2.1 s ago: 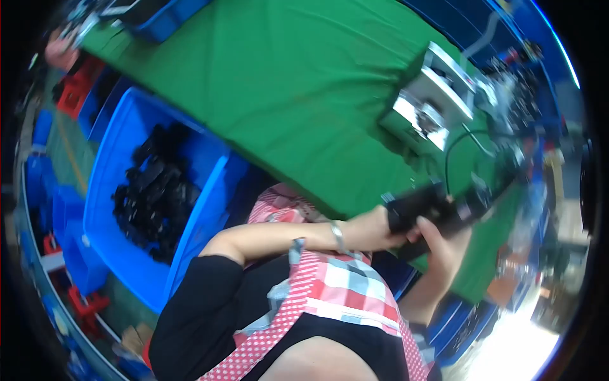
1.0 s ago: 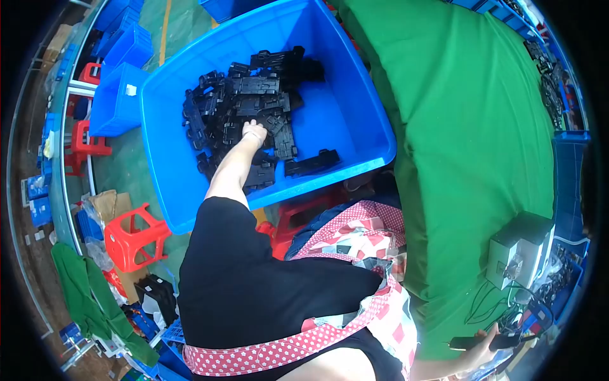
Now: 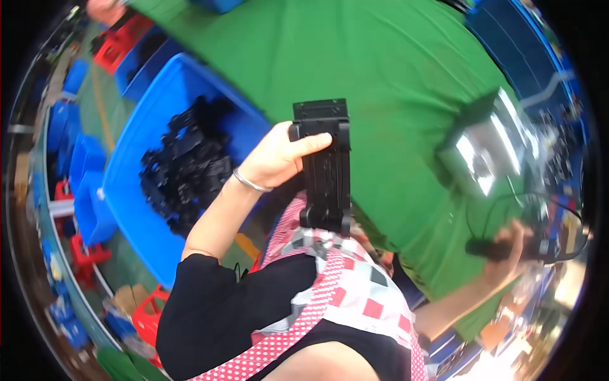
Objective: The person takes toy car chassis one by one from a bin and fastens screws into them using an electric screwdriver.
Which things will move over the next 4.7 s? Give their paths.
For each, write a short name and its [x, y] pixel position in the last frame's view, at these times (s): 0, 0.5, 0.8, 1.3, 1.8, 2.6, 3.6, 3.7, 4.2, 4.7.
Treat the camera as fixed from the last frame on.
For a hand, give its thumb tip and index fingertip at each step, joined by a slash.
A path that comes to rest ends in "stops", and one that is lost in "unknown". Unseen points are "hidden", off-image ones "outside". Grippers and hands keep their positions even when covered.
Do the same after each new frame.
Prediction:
black electric screwdriver: [509, 250] [530, 193] [519, 211] [503, 212] [507, 226] [508, 209] [474, 227] [470, 226] [535, 212] [514, 218]
black toy car chassis: [324, 166] [415, 206] [415, 206] [415, 205] [411, 212] [412, 213] [431, 153] [439, 160] [425, 153] [415, 149]
left hand: [326, 135]/[338, 125] [428, 182]/[433, 178] [427, 182]/[430, 176] [429, 183]/[430, 179] [429, 194]/[428, 192] [432, 195]/[427, 197] [431, 117]/[436, 118] [443, 135]/[450, 139] [433, 185]/[438, 182] [429, 178]/[433, 176]
right hand: [519, 233]/[520, 226] [530, 165]/[539, 171] [523, 189]/[532, 185] [496, 187]/[511, 186] [505, 209]/[519, 203] [504, 184]/[516, 182] [459, 215]/[469, 211] [455, 213]/[461, 210] [539, 187]/[546, 190] [517, 197]/[527, 192]

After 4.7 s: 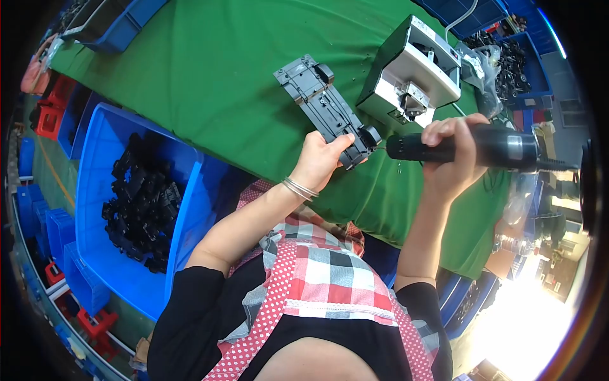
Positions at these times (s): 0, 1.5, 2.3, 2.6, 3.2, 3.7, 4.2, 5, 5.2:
black electric screwdriver: [463, 149] [472, 135] [428, 171] [456, 162] [479, 231] [484, 254] [480, 229] [450, 182] [450, 181]
black toy car chassis: [326, 111] [314, 113] [314, 113] [325, 120] hidden hidden hidden hidden hidden
black toy car chassis: hidden hidden hidden hidden hidden hidden [136, 176] [313, 149] [315, 155]
left hand: [351, 136]/[357, 133] [349, 137]/[351, 134] [349, 140]/[351, 139] [362, 157]/[359, 154] [152, 152]/[154, 147] [191, 196]/[191, 190] [150, 172]/[145, 171] [325, 113]/[328, 106] [323, 122]/[323, 111]
right hand: [458, 122]/[471, 113] [466, 106]/[475, 103] [388, 147]/[421, 135] [452, 146]/[449, 129] [478, 217]/[472, 214] [493, 241]/[491, 237] [489, 205]/[490, 208] [462, 160]/[457, 162] [461, 158]/[456, 160]

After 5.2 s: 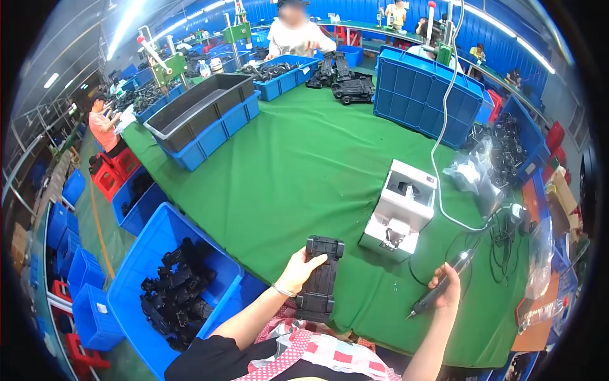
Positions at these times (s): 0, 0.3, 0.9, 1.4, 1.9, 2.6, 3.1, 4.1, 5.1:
black toy car chassis: [320, 278] [319, 275] [320, 275] [319, 276] [320, 276] [320, 275] [320, 275] [320, 275] [325, 264]
left hand: [325, 256]/[327, 248] [325, 254]/[328, 246] [324, 254]/[327, 248] [324, 253]/[326, 249] [324, 254]/[327, 249] [324, 254]/[327, 250] [324, 254]/[327, 250] [324, 253]/[327, 249] outside

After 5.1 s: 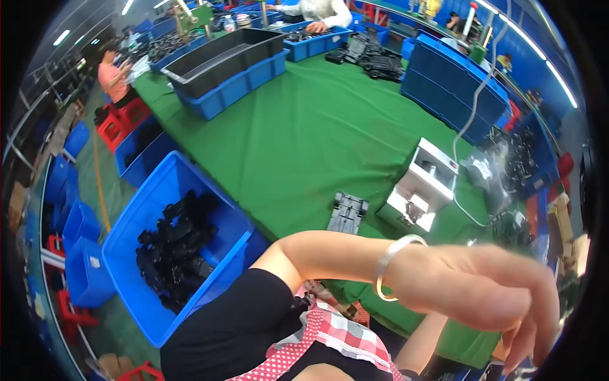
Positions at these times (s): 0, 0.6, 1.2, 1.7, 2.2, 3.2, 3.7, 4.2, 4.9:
black electric screwdriver: hidden [458, 256] [457, 257] [457, 260] [453, 262] [445, 268] stops

